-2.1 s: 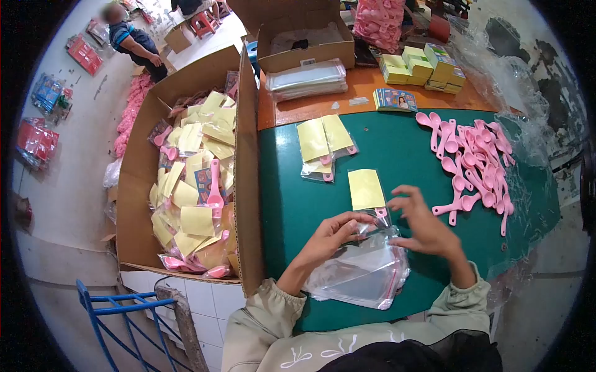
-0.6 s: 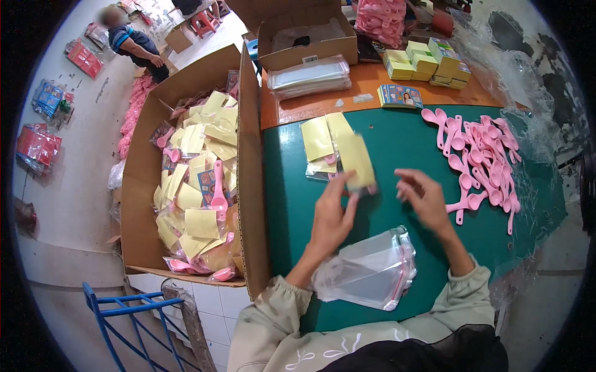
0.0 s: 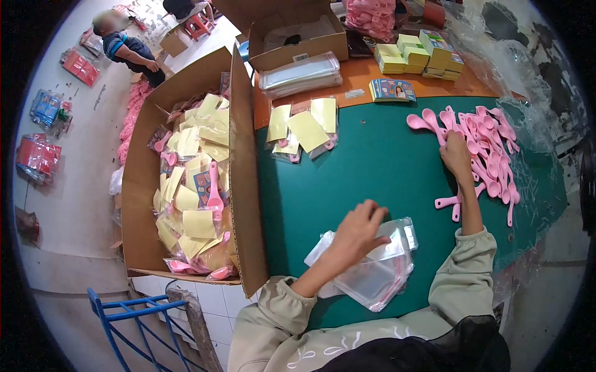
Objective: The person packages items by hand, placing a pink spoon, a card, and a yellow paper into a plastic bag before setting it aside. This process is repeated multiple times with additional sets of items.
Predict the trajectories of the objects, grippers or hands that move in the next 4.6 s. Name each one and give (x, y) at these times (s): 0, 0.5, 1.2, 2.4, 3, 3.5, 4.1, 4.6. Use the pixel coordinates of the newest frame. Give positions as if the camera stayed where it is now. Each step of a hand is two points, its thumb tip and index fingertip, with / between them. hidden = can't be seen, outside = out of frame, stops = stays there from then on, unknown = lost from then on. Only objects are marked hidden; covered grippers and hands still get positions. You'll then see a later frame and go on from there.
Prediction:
pink plastic spoon: (426, 126) (430, 136) (389, 174) (370, 196) (337, 224) (346, 221) (349, 229) (365, 241)
clear plastic bag: (384, 242) (380, 237) (361, 223) (355, 230) (342, 213) (347, 208) (356, 221) (369, 229)
picture card with yellow back: (395, 89) (395, 89) (395, 89) (395, 89) (395, 89) (401, 84) (398, 199) (377, 220)
left hand: (386, 232)/(385, 214) (373, 236)/(370, 229) (362, 212)/(356, 190) (361, 211)/(371, 201) (346, 190)/(362, 185) (350, 196)/(365, 201) (362, 205)/(372, 207) (381, 224)/(368, 171)
right hand: (445, 146)/(448, 138) (447, 135)/(446, 130) (405, 156)/(408, 146) (381, 175)/(394, 165) (366, 215)/(356, 200) (412, 81)/(417, 79) (420, 190)/(414, 178) (387, 228)/(382, 216)

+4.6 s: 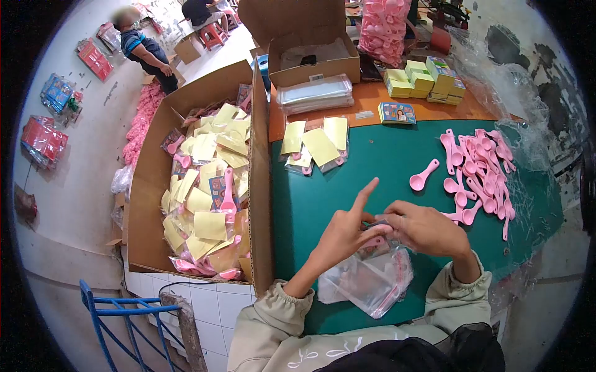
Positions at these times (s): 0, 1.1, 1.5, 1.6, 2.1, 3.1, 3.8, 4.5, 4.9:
pink plastic spoon: (374, 242) hidden hidden hidden hidden (375, 211) (378, 214) (378, 218) (362, 179)
clear plastic bag: (377, 232) (374, 193) (375, 193) (375, 194) (370, 197) (369, 196) (369, 196) (367, 198) (352, 159)
picture card with yellow back: (384, 226) (372, 182) (373, 183) (373, 183) (369, 190) (369, 188) (369, 191) (367, 193) (352, 155)
left hand: (387, 230)/(377, 183) (356, 219)/(353, 201) (354, 217)/(352, 200) (354, 218)/(353, 200) (361, 220)/(351, 194) (361, 217)/(362, 203) (361, 221)/(357, 217) (359, 217)/(355, 210) (348, 185)/(333, 160)
right hand: (392, 234)/(387, 224) (387, 237)/(384, 225) (378, 238)/(378, 232) (377, 238)/(378, 232) (367, 242)/(367, 234) (382, 221)/(382, 208) (385, 213)/(386, 213) (383, 210)/(382, 204) (413, 180)/(409, 161)

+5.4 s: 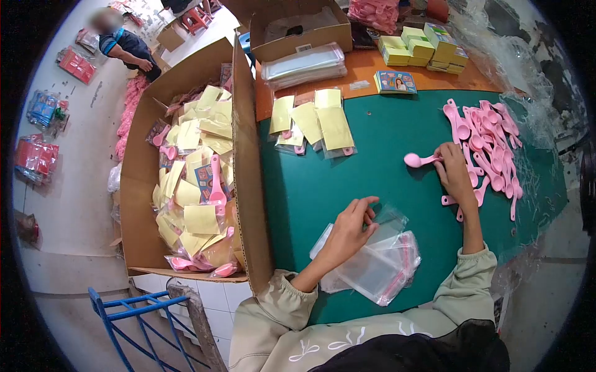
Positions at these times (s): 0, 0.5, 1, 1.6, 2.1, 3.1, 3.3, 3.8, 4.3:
pink plastic spoon: (424, 160) (403, 208) (405, 190) (390, 209) (363, 227) (381, 236) (376, 235) (375, 236) (382, 225)
clear plastic bag: (384, 226) (380, 224) (380, 229) (376, 214) (366, 211) (382, 228) (378, 226) (375, 229) (378, 220)
picture card with yellow back: (397, 82) (397, 82) (397, 82) (397, 82) (396, 81) (398, 215) (395, 218) (398, 208) (378, 212)
left hand: (377, 225)/(377, 204) (373, 210)/(367, 204) (376, 209)/(371, 197) (377, 203)/(384, 215) (363, 191)/(380, 196) (390, 213)/(393, 184) (384, 214)/(382, 181) (382, 216)/(379, 180) (372, 220)/(358, 176)
right hand: (437, 161)/(436, 154) (417, 189)/(413, 184) (423, 173)/(431, 164) (419, 194)/(413, 187) (408, 80)/(417, 80) (404, 221)/(406, 207) (405, 212)/(400, 206) (393, 228)/(391, 216) (396, 212)/(394, 206)

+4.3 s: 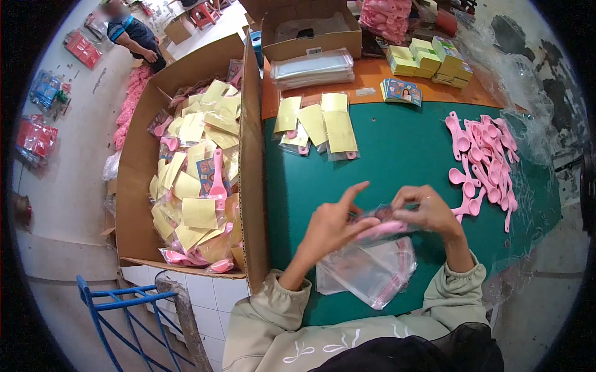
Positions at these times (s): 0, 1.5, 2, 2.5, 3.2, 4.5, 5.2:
pink plastic spoon: (382, 229) (377, 191) (380, 196) (378, 207) (384, 203) (390, 207) (386, 188)
clear plastic bag: (380, 223) (375, 177) (376, 182) (377, 189) (382, 191) (383, 186) (377, 160)
picture card with yellow back: (380, 216) (376, 164) (376, 170) (377, 181) (383, 178) (382, 182) (376, 156)
left hand: (373, 223)/(362, 179) (360, 211)/(352, 187) (364, 225)/(369, 194) (361, 216)/(365, 193) (367, 214)/(380, 204) (374, 212)/(368, 213) (373, 194)/(363, 167)
right hand: (396, 216)/(395, 211) (381, 228)/(378, 207) (374, 229)/(377, 220) (369, 249)/(371, 240) (445, 206)/(451, 173) (402, 197)/(405, 195) (419, 186)/(416, 172)

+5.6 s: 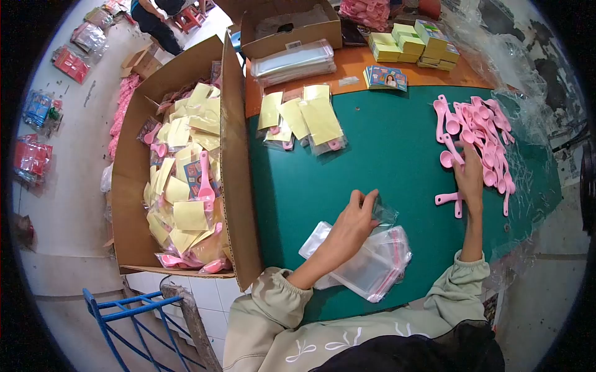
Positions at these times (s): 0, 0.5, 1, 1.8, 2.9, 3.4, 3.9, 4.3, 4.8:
pink plastic spoon: (453, 161) (417, 180) (398, 195) (357, 209) (357, 214) (368, 234) (387, 232) (387, 214) (375, 196)
clear plastic bag: (377, 220) (371, 219) (371, 223) (352, 210) (365, 203) (383, 225) (389, 224) (394, 205) (365, 181)
picture card with yellow back: (387, 77) (387, 77) (387, 77) (387, 77) (404, 167) (417, 214) (389, 219) (388, 199) (365, 168)
left hand: (374, 220)/(375, 196) (377, 209)/(376, 197) (381, 213)/(378, 192) (360, 175)/(378, 179) (368, 178)/(381, 182) (390, 206)/(399, 197) (374, 223)/(366, 174) (360, 213)/(355, 180) (355, 210)/(349, 183)
right hand: (458, 161)/(459, 144) (428, 159)/(418, 155) (407, 182)/(412, 166) (393, 174)/(377, 170) (433, 151)/(428, 144) (441, 195)/(438, 185) (411, 210)/(420, 203) (408, 200)/(417, 200) (382, 222)/(376, 209)

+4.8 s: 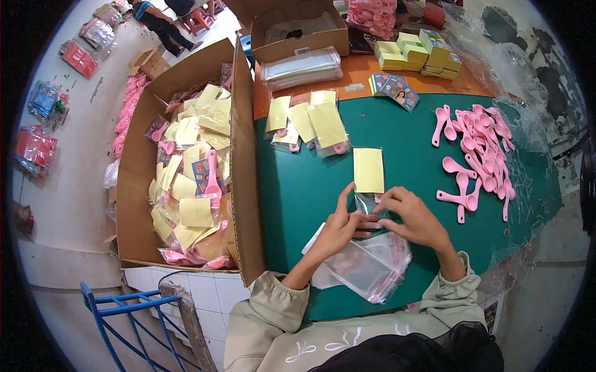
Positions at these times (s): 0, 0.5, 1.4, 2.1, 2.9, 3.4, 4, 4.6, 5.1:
clear plastic bag: (369, 182) (369, 183) (370, 185) (367, 183) (366, 178) (363, 177) (367, 177) (368, 177) (364, 161)
picture card with yellow back: (369, 170) (368, 172) (367, 172) (365, 172) (366, 168) (364, 171) (367, 171) (367, 171) (363, 156)
left hand: (358, 211)/(353, 185) (357, 212)/(352, 188) (364, 213)/(365, 187) (368, 209)/(359, 184) (389, 233)/(382, 202) (382, 225)/(380, 214) (367, 207)/(361, 200) (362, 198)/(354, 193) (361, 191)/(355, 165)
right hand: (384, 223)/(379, 210) (370, 235)/(372, 224) (455, 178)/(453, 151) (383, 210)/(374, 192) (384, 202)/(382, 193) (379, 207)/(378, 199) (389, 196)/(390, 195) (387, 188)/(392, 186) (393, 176)/(391, 163)

